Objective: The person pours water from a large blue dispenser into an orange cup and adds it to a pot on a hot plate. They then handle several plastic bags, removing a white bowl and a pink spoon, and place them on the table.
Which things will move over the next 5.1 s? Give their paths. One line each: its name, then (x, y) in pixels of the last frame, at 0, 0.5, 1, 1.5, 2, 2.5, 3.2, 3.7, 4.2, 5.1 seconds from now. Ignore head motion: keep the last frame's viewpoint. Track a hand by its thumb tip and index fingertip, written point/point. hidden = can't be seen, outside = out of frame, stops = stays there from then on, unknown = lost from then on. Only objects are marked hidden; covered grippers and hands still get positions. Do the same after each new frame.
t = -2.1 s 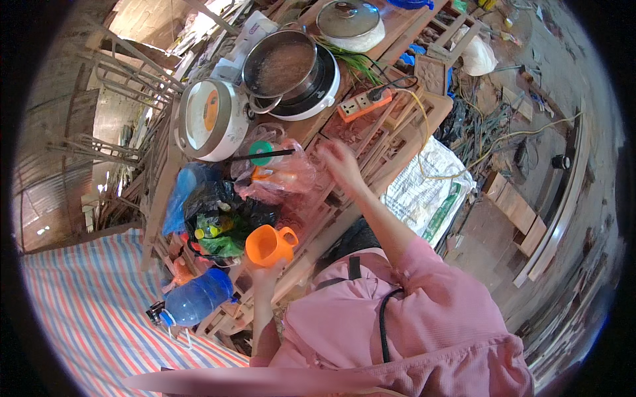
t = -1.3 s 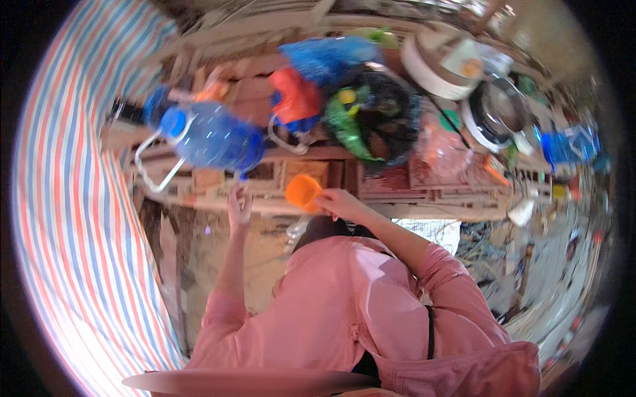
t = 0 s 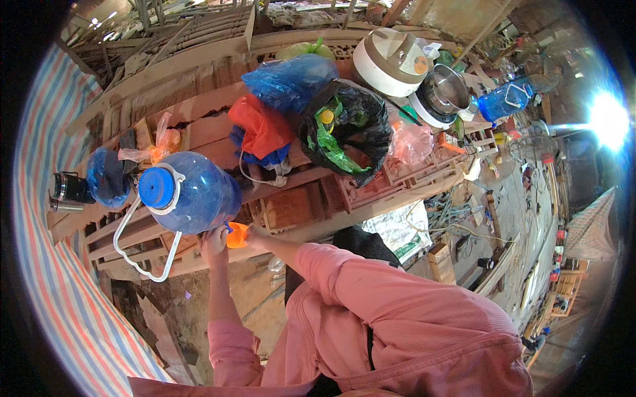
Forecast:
right hand: (245, 244)/(247, 239) (237, 242)/(238, 237) (250, 245)/(252, 241) (246, 242)/(247, 240) (235, 246)/(237, 244) (233, 246)/(233, 241) (234, 244)/(236, 240) (246, 246)/(246, 244) stops

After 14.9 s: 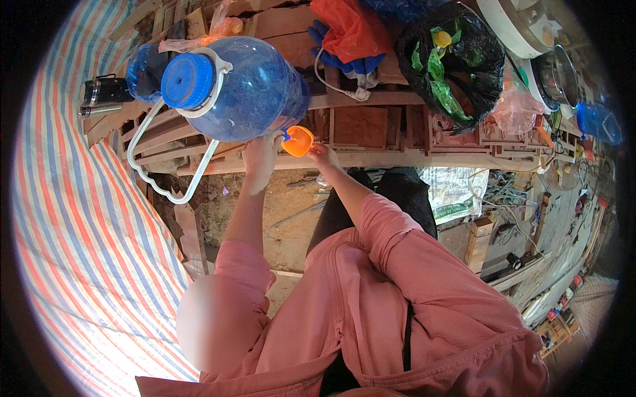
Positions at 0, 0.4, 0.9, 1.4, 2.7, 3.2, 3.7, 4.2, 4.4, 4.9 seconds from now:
orange plastic cup: (297, 141) (298, 141) (297, 140) (299, 145) (584, 117) (585, 92) hidden (600, 93) (588, 119) (437, 171)
left hand: (281, 138)/(279, 134) (280, 138)/(279, 134) (281, 138)/(279, 134) (280, 135)/(279, 132) (237, 136)/(229, 132) (236, 163)/(235, 157) (241, 152)/(230, 148) (241, 153)/(238, 149) (247, 163)/(237, 155) (255, 148)/(248, 138)
right hand: (303, 150)/(305, 146) (304, 151)/(306, 147) (304, 152)/(306, 148) (311, 156)/(312, 150) (592, 127)/(589, 131) (591, 100)/(592, 99) unknown

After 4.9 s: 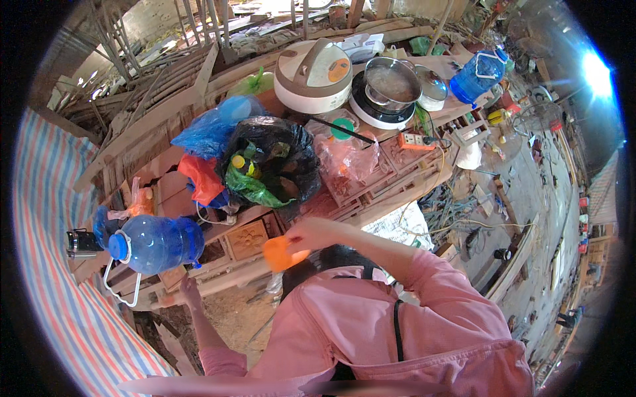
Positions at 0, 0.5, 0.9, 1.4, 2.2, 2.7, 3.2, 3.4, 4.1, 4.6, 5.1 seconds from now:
orange plastic cup: (282, 253) (222, 271) (229, 274) (223, 265) (222, 265) (229, 265) (229, 262) (227, 263) stops
left hand: (192, 278)/(186, 272) (197, 271)/(191, 263) (202, 275)/(195, 267) (203, 265)/(201, 263) (201, 267)/(199, 264) stops
right hand: (289, 251)/(295, 243) (231, 273)/(234, 268) (233, 273)/(236, 273) (229, 267)/(232, 266) (227, 267)/(230, 266) (237, 268)/(240, 267) (235, 267)/(239, 266) (232, 265)/(235, 265) stops

